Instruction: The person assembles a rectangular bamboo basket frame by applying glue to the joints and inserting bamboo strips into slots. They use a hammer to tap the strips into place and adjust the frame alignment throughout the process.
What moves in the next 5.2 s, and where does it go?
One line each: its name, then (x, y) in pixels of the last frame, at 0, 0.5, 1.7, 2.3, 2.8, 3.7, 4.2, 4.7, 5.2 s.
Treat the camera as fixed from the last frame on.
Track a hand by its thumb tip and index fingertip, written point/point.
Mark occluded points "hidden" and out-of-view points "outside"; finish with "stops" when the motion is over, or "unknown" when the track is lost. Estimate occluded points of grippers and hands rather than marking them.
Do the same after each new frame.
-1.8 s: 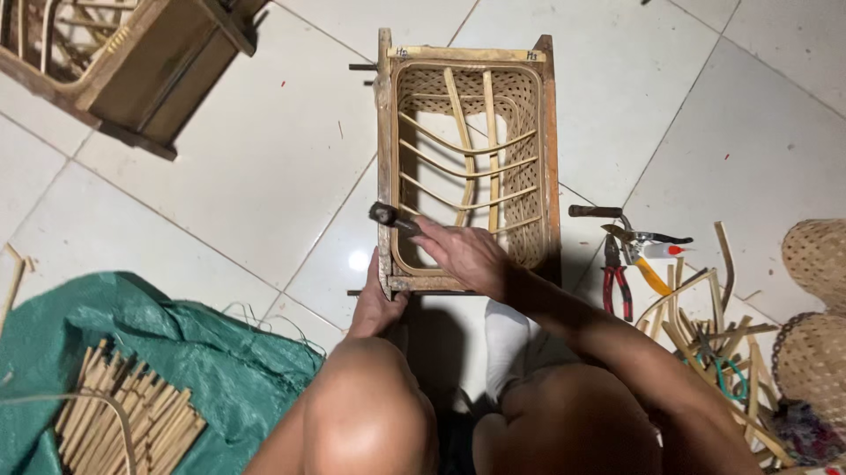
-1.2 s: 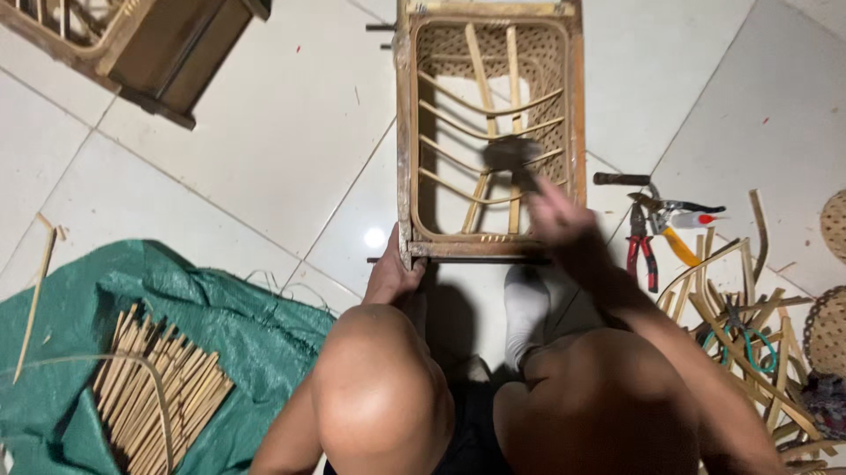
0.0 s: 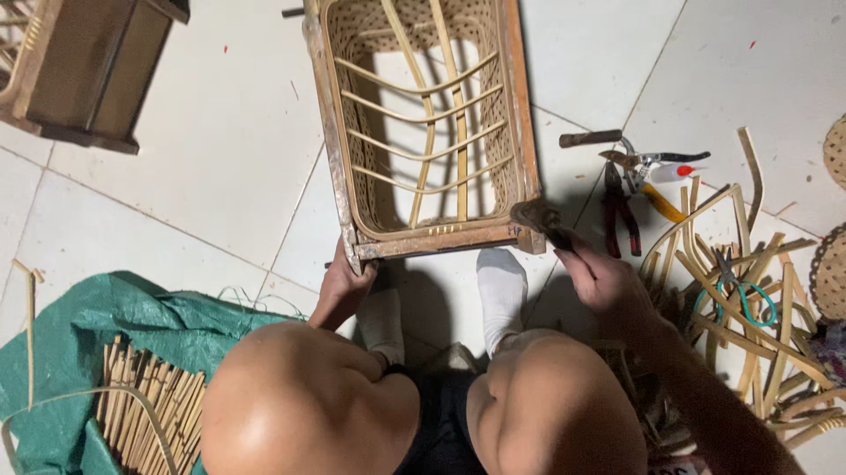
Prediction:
wooden mold with woven bamboo basket: (426, 116) (424, 122) (402, 102) (405, 104) (402, 112) (415, 118) (423, 125) (422, 114) (420, 114)
ball-peen hammer: (560, 240) (569, 234) outside outside (545, 59) (569, 304) (565, 310) (577, 302) (563, 291)
left hand: (371, 260)/(353, 222) (359, 229)/(341, 201) (338, 200)/(307, 170) (339, 198)/(312, 171) (339, 199)/(311, 173) (327, 14)/outside outside/(308, 8) (346, 228)/(341, 207) (391, 248)/(393, 217)
right hand: (568, 254)/(565, 232) (574, 250)/(569, 242) outside outside (552, 79)/(547, 68) (566, 313)/(567, 312) (558, 316)/(568, 316) (565, 314)/(579, 306) (554, 283)/(565, 266)

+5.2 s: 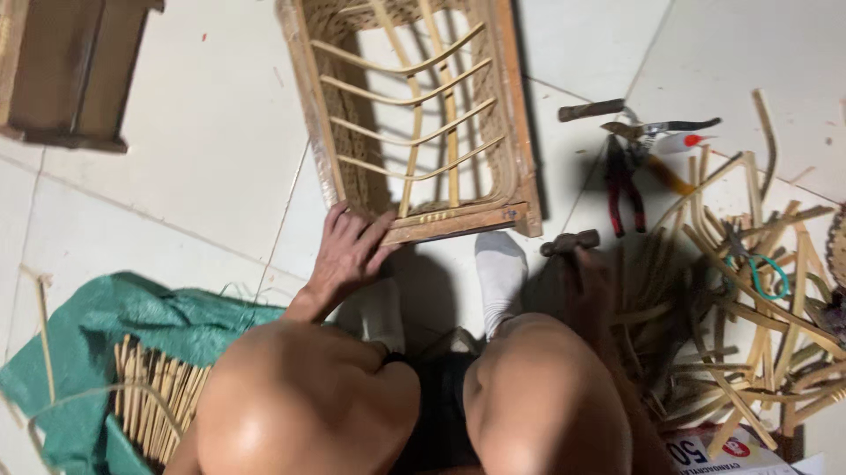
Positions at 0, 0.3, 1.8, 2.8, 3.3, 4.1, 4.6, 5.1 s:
wooden mold with woven bamboo basket: (410, 99) (401, 91) (412, 90) (406, 99) (407, 83) (406, 82) (401, 72) (391, 68)
ball-peen hammer: (575, 274) (574, 261) (560, 163) (475, 231) (432, 236) (513, 217) (560, 281) (564, 274)
left hand: (391, 244)/(390, 211) (398, 241)/(384, 210) (392, 234)/(405, 208) (354, 215)/(331, 182) (310, 201)/(333, 184) (384, 230)/(351, 187) (400, 230)/(383, 204) (395, 232)/(379, 205)
right hand: (566, 267)/(576, 248) (552, 245)/(563, 227) (555, 182)/(550, 156) (489, 246)/(480, 208) (445, 253)/(429, 221) (494, 226)/(500, 192) (547, 288)/(564, 267) (676, 130)/(708, 131)

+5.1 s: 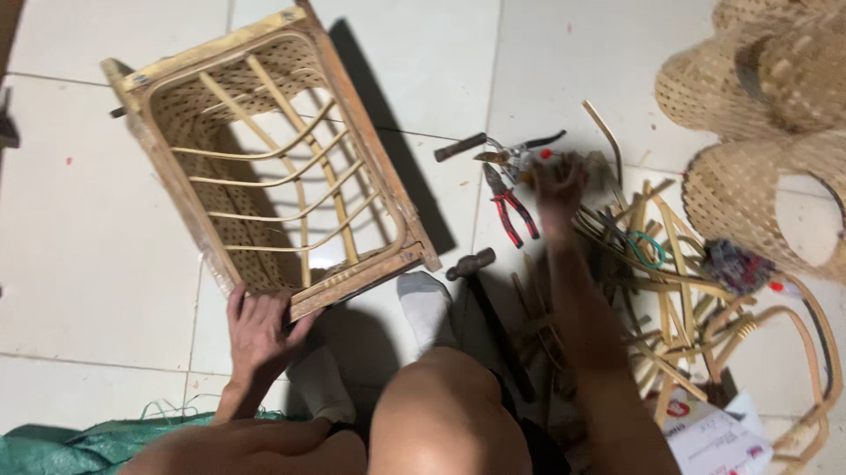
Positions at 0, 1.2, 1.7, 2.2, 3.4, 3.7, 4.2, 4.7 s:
wooden mold with woven bamboo basket: (272, 165) (291, 182) (276, 182) (268, 182) (272, 187) stops
glue bottle with red cap: (535, 160) (143, 19) (199, 65) (195, 72) (182, 78) (180, 78) (230, 56) (257, 40)
left hand: (312, 310)/(289, 289) (330, 332)/(299, 301) (178, 166)/(124, 162) (169, 159)/(129, 159) (177, 167)/(123, 172) (176, 166)/(122, 169) (173, 164)/(119, 164) (174, 162)/(118, 162)
right hand: (538, 162)/(562, 158) (153, 17)/(138, 17) (216, 86)/(208, 55) (221, 84)/(207, 54) (212, 80)/(191, 56) (206, 75)/(192, 58) (256, 64)/(237, 35) (280, 49)/(267, 22)

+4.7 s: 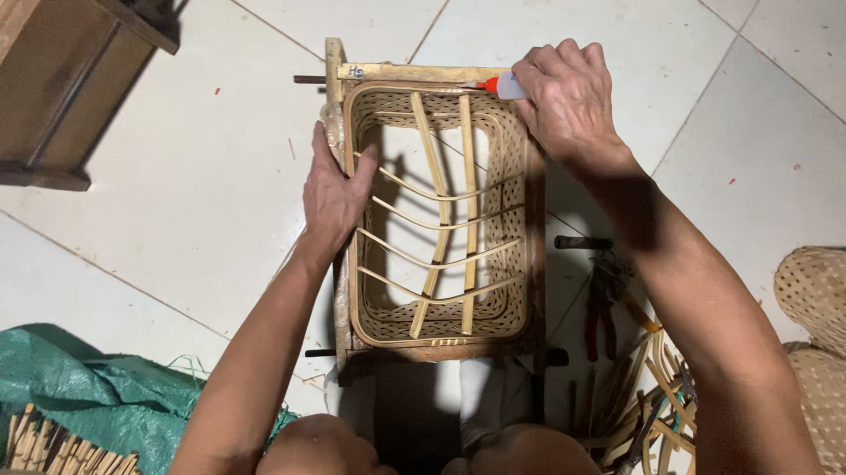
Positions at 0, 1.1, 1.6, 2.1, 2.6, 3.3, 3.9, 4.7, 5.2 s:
wooden mold with woven bamboo basket: (439, 211) (432, 212) (429, 210) (426, 210) (427, 207) (427, 202) (440, 208) (445, 219) (446, 229)
glue bottle with red cap: (510, 86) (574, 101) (545, 190) (539, 203) (539, 237) (540, 284) (545, 327) (542, 366) (564, 378)
left hand: (374, 152)/(314, 121) (374, 150)/(315, 120) (378, 149)/(320, 121) (378, 149)/(323, 118) (376, 148)/(323, 117) (376, 148)/(317, 120) (389, 212)/(348, 170) (396, 354)/(395, 327) (378, 351)/(343, 307)
right hand: (517, 98)/(523, 72) (564, 116)/(578, 94) (550, 181)/(541, 203) (542, 197)/(539, 215) (540, 231)/(537, 249) (541, 279)/(534, 294) (546, 320)/(540, 331) (544, 361)/(536, 373) (554, 390)/(570, 367)

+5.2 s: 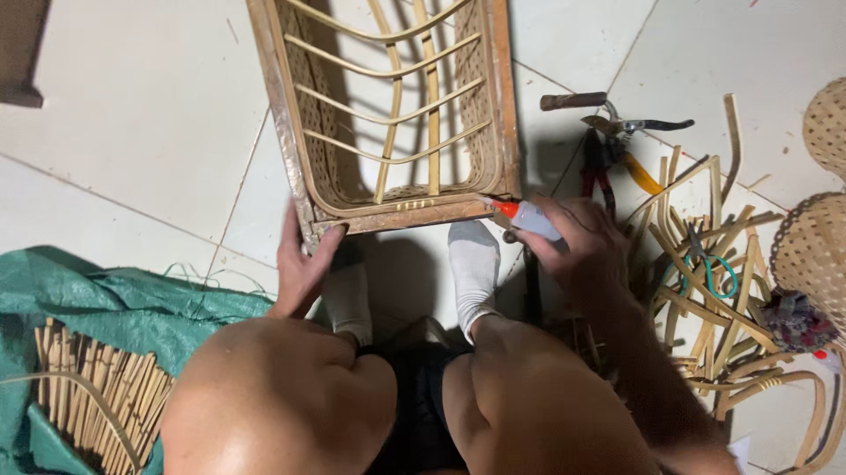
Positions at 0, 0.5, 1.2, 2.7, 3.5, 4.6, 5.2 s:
glue bottle with red cap: (531, 219) (510, 201) (480, 204) (414, 212) (385, 218) (313, 148) (284, 141)
left hand: (339, 229)/(299, 192) (337, 231)/(312, 194) (338, 235)/(302, 196) (336, 236)/(296, 197) (340, 237)/(298, 197) (321, 231)/(295, 196) (319, 230)/(292, 194)
right hand: (523, 235)/(535, 205) (519, 217)/(514, 185) (489, 219)/(485, 190) (438, 228)/(422, 203) (407, 235)/(398, 210) (336, 142)/(309, 131) (308, 123)/(282, 120)

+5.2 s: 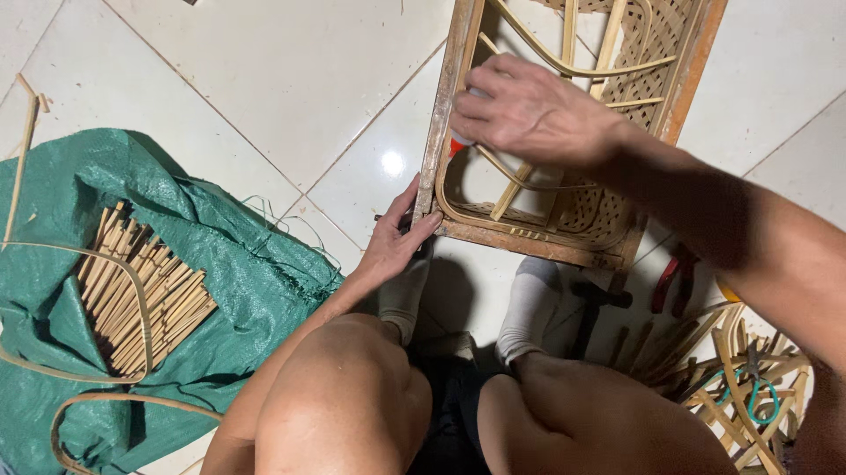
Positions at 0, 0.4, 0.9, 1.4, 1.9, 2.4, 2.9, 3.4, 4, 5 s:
wooden mold with woven bamboo basket: (563, 111) (570, 106) (570, 105) (568, 100) (569, 97) (570, 92) (558, 80) (554, 90) stops
glue bottle with red cap: (465, 132) (491, 76) (483, 81) (488, 44) (503, 24) (496, 7) outside outside outside outside
left hand: (437, 219)/(420, 174) (436, 219)/(420, 173) (438, 219)/(421, 174) (436, 220)/(418, 175) (436, 219)/(420, 173) (434, 219)/(419, 171) (430, 217)/(416, 172) (425, 175)/(415, 147) (434, 145)/(427, 122) (431, 141)/(425, 118)
right hand: (498, 127)/(472, 113) (515, 67)/(477, 48) (507, 73)/(477, 55) (513, 37)/(482, 20) (530, 10)/outside outside outside outside outside outside

